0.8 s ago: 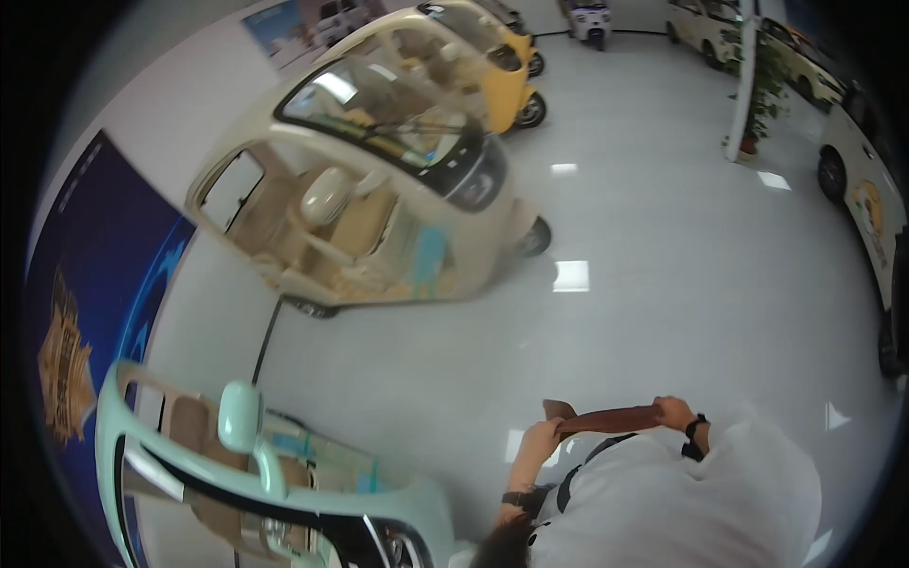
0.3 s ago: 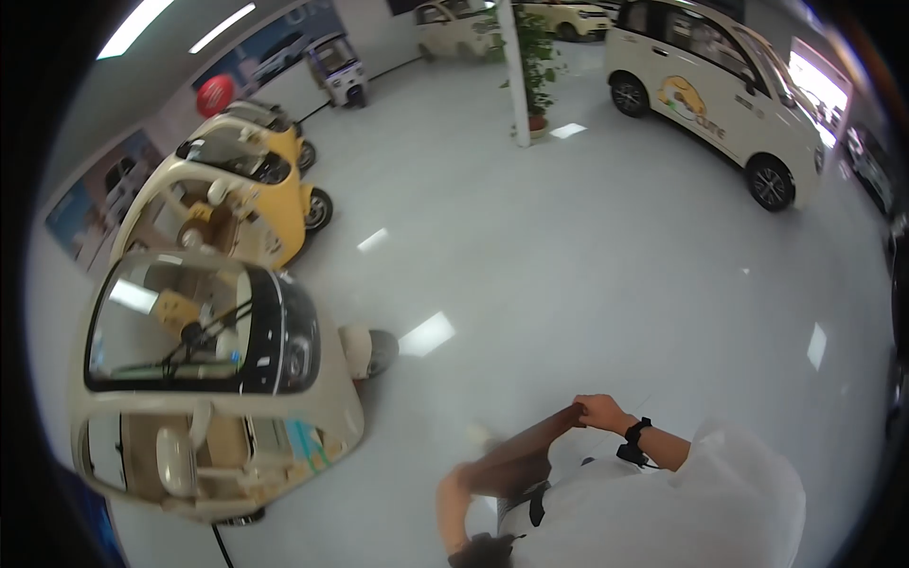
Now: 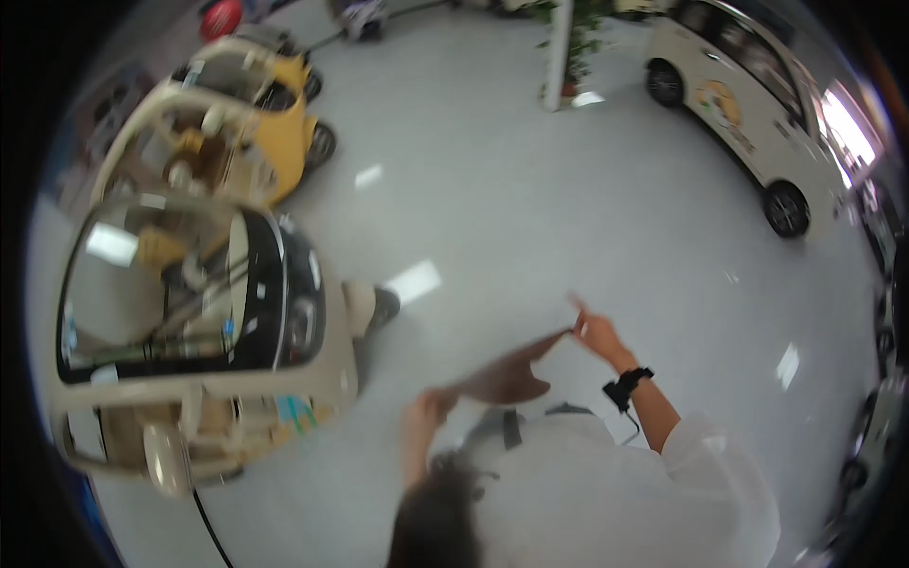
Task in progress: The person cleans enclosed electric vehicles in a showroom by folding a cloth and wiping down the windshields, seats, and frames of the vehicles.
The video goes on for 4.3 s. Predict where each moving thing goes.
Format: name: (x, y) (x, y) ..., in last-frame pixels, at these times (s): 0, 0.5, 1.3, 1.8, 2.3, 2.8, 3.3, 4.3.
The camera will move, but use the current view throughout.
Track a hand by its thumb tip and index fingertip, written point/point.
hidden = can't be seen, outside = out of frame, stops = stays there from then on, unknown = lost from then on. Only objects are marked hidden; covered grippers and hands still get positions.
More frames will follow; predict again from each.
brown cleaning cloth: (503, 376) (367, 287) (342, 125) (308, 139) (233, 140) (142, 186) (167, 232) (293, 185)
left hand: (441, 399)/(442, 391) (359, 287)/(356, 284) (334, 116)/(325, 123) (281, 127)/(275, 132) (227, 149)/(223, 149) (178, 189)/(159, 187) (230, 216)/(207, 224) (320, 201)/(319, 204)
right hand: (579, 329)/(574, 299) (682, 108)/(751, 159) (355, 134)/(332, 121) (343, 134)/(341, 136) (230, 120)/(227, 128) (110, 203)/(103, 198) (147, 249)/(139, 250) (278, 170)/(274, 175)

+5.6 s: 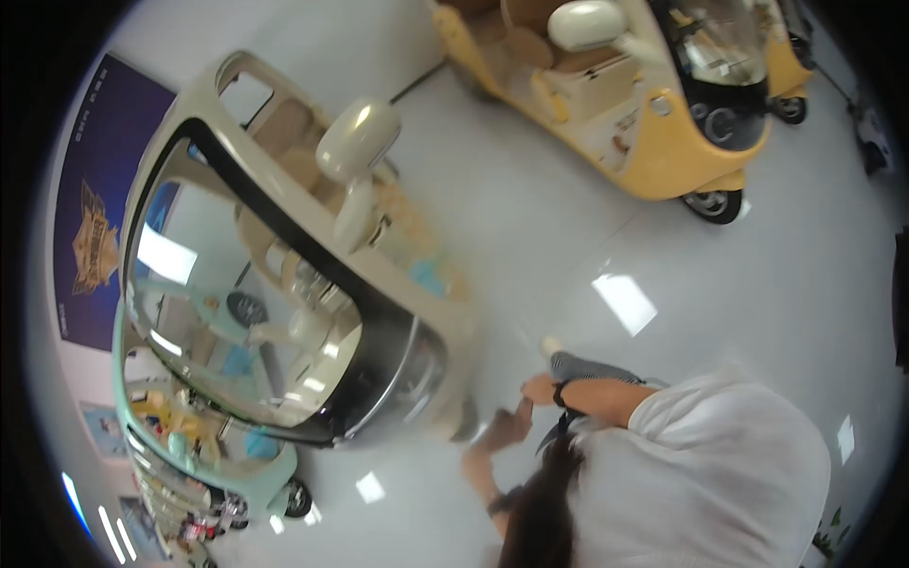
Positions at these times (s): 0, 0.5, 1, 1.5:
brown cleaning cloth: (511, 423) (607, 408) (782, 316) (809, 247)
left hand: (478, 448)/(480, 451) (577, 409)/(576, 413) (762, 294)/(758, 298) (795, 207)/(796, 213)
right hand: (531, 398)/(528, 394) (638, 393)/(639, 386) (795, 349)/(791, 352) (825, 285)/(819, 276)

